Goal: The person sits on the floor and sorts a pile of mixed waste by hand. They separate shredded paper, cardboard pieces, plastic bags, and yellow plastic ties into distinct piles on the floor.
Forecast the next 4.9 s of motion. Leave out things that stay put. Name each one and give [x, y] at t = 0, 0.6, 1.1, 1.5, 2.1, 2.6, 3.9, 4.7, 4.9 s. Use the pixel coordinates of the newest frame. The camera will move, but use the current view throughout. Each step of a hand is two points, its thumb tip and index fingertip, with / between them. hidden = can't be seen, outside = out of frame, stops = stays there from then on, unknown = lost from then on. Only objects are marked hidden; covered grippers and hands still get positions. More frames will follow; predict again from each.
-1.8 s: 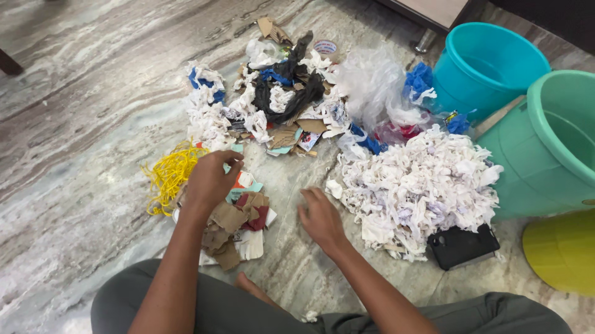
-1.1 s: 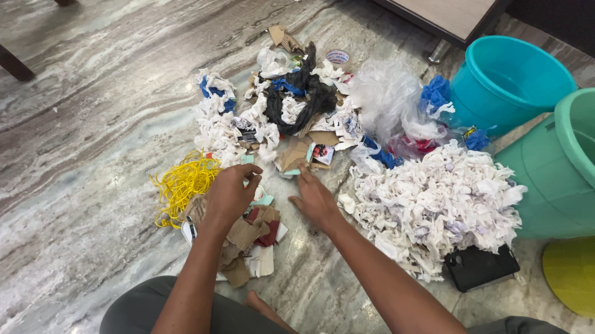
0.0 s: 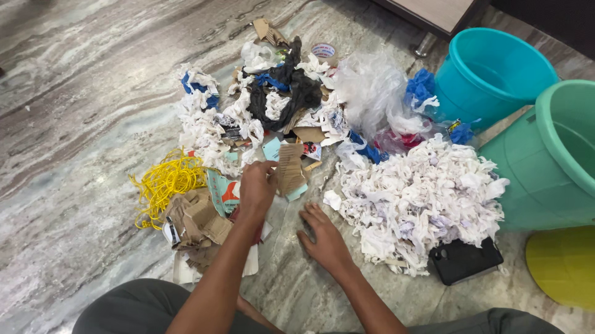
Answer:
large brown corrugated cardboard piece: [289, 168] [270, 184] [218, 238] [234, 229] stops
light blue and orange carton panel: [283, 169] [283, 169] [283, 169] [283, 169] [283, 169] [296, 186] [205, 205] [174, 214] [178, 219]
left hand: [274, 177]/[276, 164] [247, 176]/[247, 169] [194, 211]/[200, 203] [189, 207]/[198, 197] [200, 197]/[214, 185] [253, 195]/[258, 179] [199, 197]/[202, 192] [207, 178]/[209, 173] [210, 174]/[210, 170]
right hand: [300, 233]/[303, 213] [320, 239]/[321, 220] [321, 243]/[322, 226] [320, 243]/[321, 226] [283, 216]/[292, 187] [307, 234]/[311, 207] [317, 233]/[311, 217] [292, 197]/[303, 171] [290, 193]/[299, 172]

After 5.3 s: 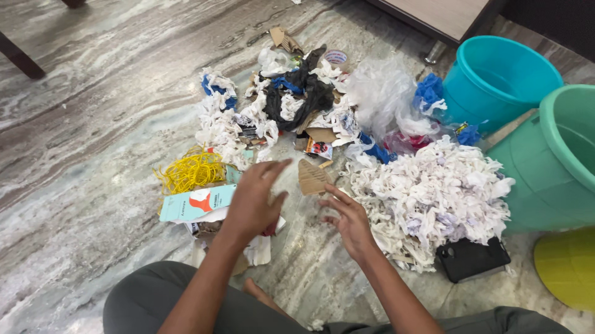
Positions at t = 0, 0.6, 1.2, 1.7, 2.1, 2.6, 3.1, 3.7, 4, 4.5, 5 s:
triangular brown cardboard piece: [313, 178] [297, 177] [227, 193] [225, 206] [227, 201] hidden hidden hidden hidden hidden hidden
small brown cardboard scrap: hidden [333, 214] [320, 221] [306, 231] [253, 212] [250, 208] hidden hidden hidden hidden hidden
thin tan cardboard strip: [325, 164] [325, 164] [325, 164] [325, 164] [325, 164] [325, 164] [324, 164] [284, 200] stops
left hand: [286, 196]/[289, 161] [279, 185]/[298, 176] [221, 207]/[231, 194] [216, 215]/[223, 202] [218, 205]/[220, 194] [239, 181]/[235, 174] [255, 170]/[254, 162] [238, 176]/[241, 169] [227, 167]/[230, 161] [201, 151]/[202, 143] [206, 151]/[208, 142]
right hand: [333, 201]/[327, 188] [352, 211]/[334, 198] [332, 220]/[324, 210] [306, 226]/[307, 210] [257, 215]/[262, 202] [293, 204]/[308, 184] [299, 179]/[315, 164] [284, 204]/[287, 196] [289, 199]/[289, 189] [246, 169]/[245, 144] [255, 168]/[247, 162]

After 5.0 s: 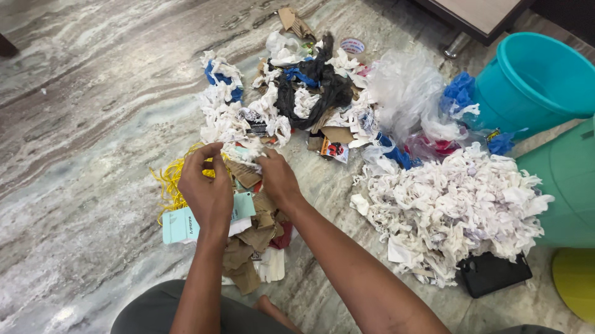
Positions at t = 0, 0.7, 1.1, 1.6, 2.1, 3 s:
crumpled white paper wad: [249, 153] [322, 210] [370, 227] [379, 242] [482, 187] hidden
left hand: [217, 156]/[220, 146] [314, 222]/[333, 185] [360, 231]/[365, 205] [344, 217]/[361, 218] [362, 213]/[382, 207] [358, 212]/[371, 200]
right hand: [265, 169]/[257, 162] [328, 209]/[328, 197] [364, 230]/[376, 210] [358, 240]/[361, 216] [456, 179]/[464, 163] [448, 166]/[475, 150]

